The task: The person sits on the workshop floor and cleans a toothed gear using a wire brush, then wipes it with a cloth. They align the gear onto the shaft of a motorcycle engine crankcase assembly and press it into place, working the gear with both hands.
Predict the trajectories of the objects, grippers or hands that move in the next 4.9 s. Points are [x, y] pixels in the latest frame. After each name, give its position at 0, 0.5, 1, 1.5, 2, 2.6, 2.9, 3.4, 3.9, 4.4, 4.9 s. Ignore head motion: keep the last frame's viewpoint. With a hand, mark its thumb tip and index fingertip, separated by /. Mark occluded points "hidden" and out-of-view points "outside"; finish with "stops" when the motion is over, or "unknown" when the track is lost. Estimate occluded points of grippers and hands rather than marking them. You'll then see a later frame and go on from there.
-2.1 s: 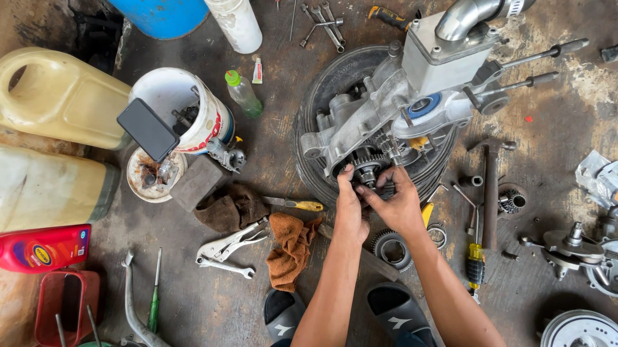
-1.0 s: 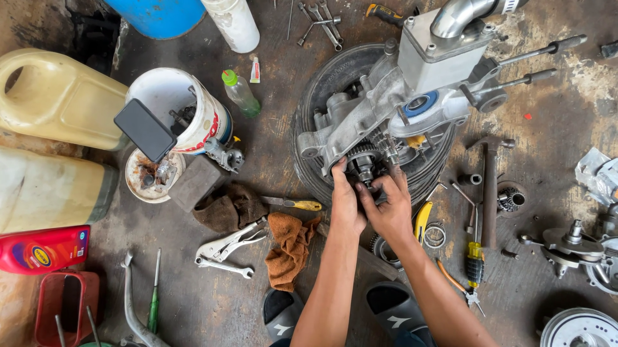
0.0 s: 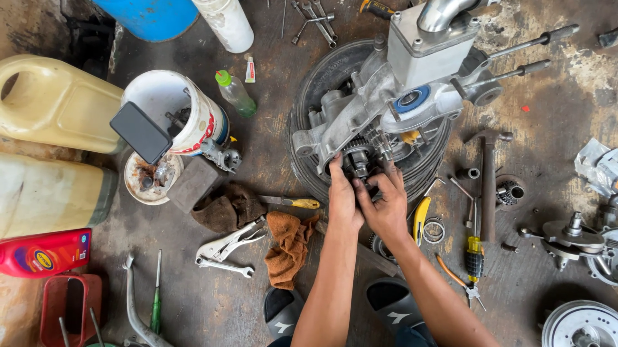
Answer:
right hand: [356, 180]/[369, 188] [355, 180]/[370, 188] [358, 178]/[369, 187] [358, 180]/[371, 189] [355, 181]/[370, 187] [358, 187]/[385, 178] [358, 186]/[387, 177] [354, 186]/[378, 176] [356, 179]/[370, 182] stops

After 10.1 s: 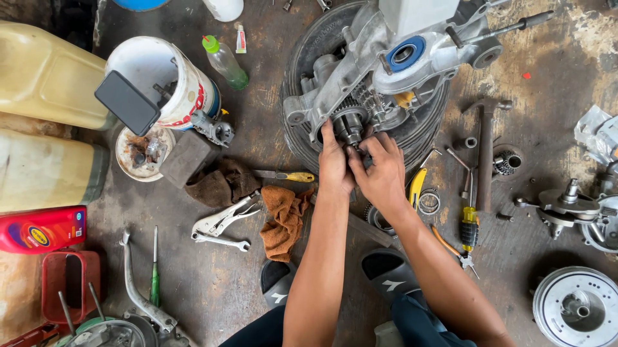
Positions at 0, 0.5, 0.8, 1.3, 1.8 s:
left hand: [326, 108]/[351, 126] [325, 105]/[350, 123] [326, 108]/[350, 127] [327, 106]/[351, 124] [320, 120]/[353, 120]

